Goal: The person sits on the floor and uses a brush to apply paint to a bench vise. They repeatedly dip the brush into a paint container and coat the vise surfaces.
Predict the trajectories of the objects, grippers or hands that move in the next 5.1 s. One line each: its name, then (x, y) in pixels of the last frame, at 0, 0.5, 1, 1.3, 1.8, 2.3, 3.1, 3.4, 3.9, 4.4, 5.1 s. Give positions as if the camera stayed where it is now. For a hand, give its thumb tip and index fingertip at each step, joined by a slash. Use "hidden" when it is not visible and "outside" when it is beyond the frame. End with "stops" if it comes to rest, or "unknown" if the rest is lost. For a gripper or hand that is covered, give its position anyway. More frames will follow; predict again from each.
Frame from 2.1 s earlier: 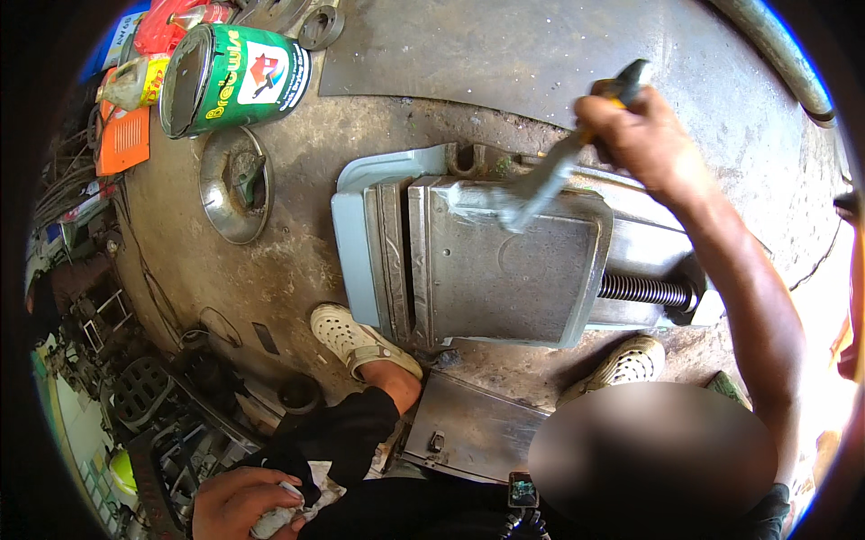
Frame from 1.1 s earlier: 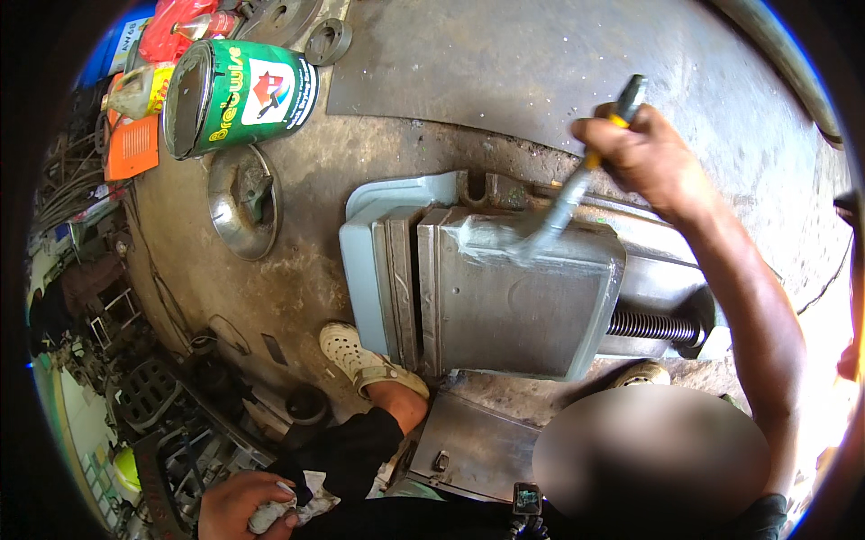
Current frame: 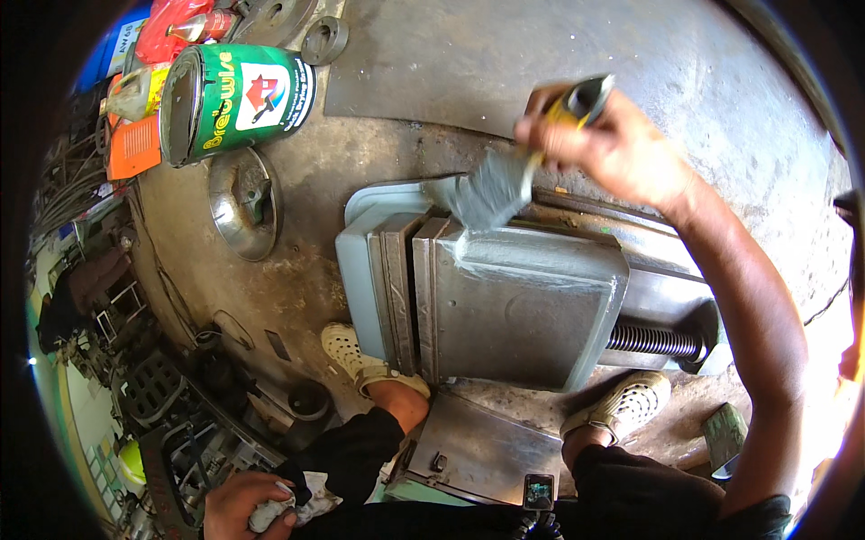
paintbrush with yellow and black handle: (527, 155) (531, 163) (650, 185) (560, 172) (638, 190) (502, 176) (564, 192) (484, 136) (781, 257) (708, 539) (737, 444)
crumpled white rag: (292, 505) (319, 523) (344, 519) (354, 522) (355, 521) (364, 523) (368, 520) (363, 522) (344, 516) (327, 492) (289, 414)
left hand: (291, 517)/(279, 497) (317, 528)/(302, 508) (343, 523)/(330, 506) (349, 525)/(338, 510) (353, 524)/(341, 509) (359, 526)/(347, 510) (364, 523)/(353, 507) (359, 525)/(349, 509) (339, 521)/(337, 511) (318, 493)/(318, 478) (287, 408)/(287, 393)
right hand: (524, 122)/(537, 137) (520, 156)/(537, 161) (627, 164)/(648, 166) (537, 170)/(566, 156) (627, 176)/(640, 180) (486, 184)/(491, 152) (544, 188)/(553, 155) (474, 109)/(492, 117) (791, 298)/(775, 294) outside (738, 441)/(736, 442)

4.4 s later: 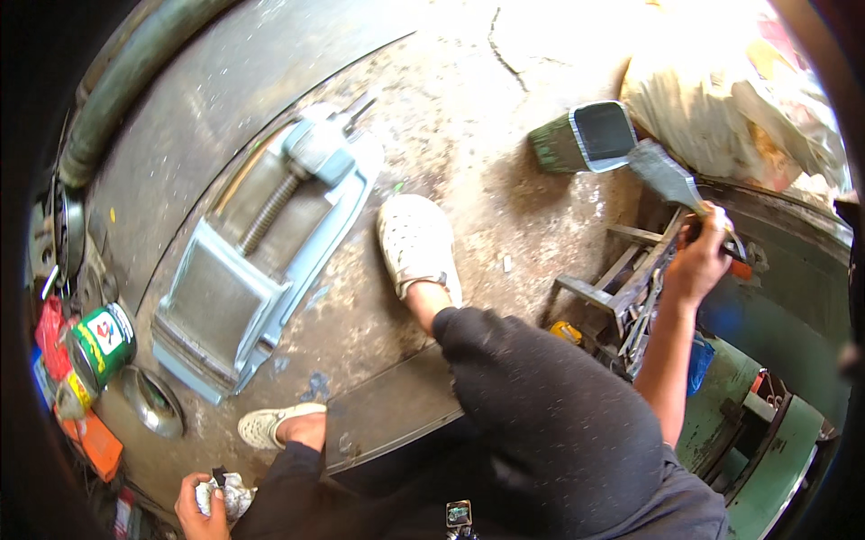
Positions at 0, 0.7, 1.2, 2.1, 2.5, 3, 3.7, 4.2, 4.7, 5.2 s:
paintbrush with yellow and black handle: (689, 197) (597, 132) (657, 151) (648, 155) (639, 193) (645, 215) (654, 206) (644, 222) outside (299, 376)
crumpled white rag: (224, 497) (222, 483) (223, 482) (221, 478) (220, 469) (220, 469) (220, 465) (219, 462) outside outside
left hand: (217, 498)/(205, 482) (214, 476)/(207, 466) (214, 473)/(207, 463) (211, 469)/(204, 458) (210, 463)/(203, 452) (210, 462)/(205, 451) (210, 459)/(204, 448) (211, 459)/(202, 443) outside outside
right hand: (714, 207)/(701, 199) (588, 129)/(596, 134) (676, 148)/(673, 151) (667, 169)/(666, 164) (646, 211)/(649, 195) (652, 220)/(655, 208) (663, 215)/(666, 208) (655, 214)/(657, 202) (781, 96)/(744, 32) (316, 366)/(305, 360)

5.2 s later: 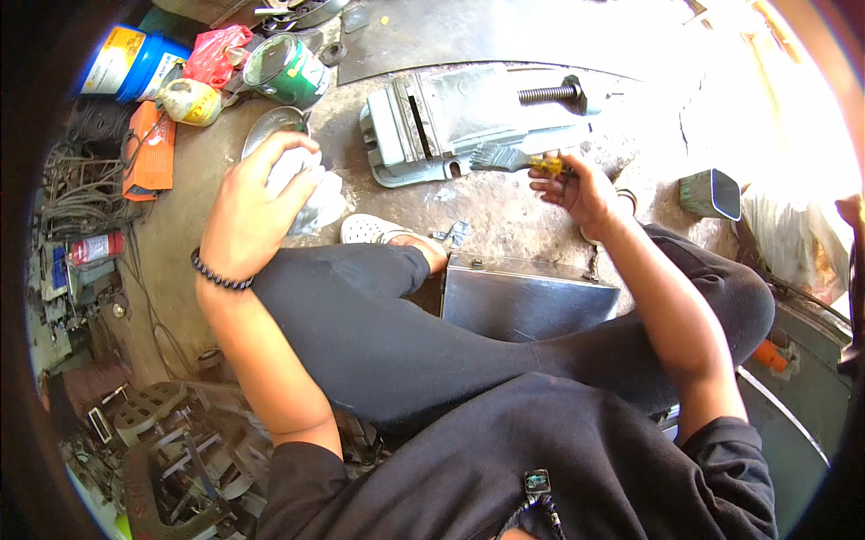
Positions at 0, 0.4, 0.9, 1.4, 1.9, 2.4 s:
paintbrush with yellow and black handle: (530, 162) (536, 184) (538, 176) (522, 181) (496, 166) (494, 166)
crumpled white rag: (305, 189) (318, 197) (325, 226) (348, 200) (338, 208) (345, 207)
left hand: (313, 173)/(308, 150) (319, 189)/(315, 167) (324, 208)/(320, 191) (349, 189)/(346, 170) (343, 200)/(338, 181) (351, 204)/(347, 183)
right hand: (563, 154)/(540, 158) (567, 188)/(548, 186) (566, 183)/(544, 176) (541, 196)/(530, 177) (520, 181)/(505, 165) (511, 176)/(502, 167)

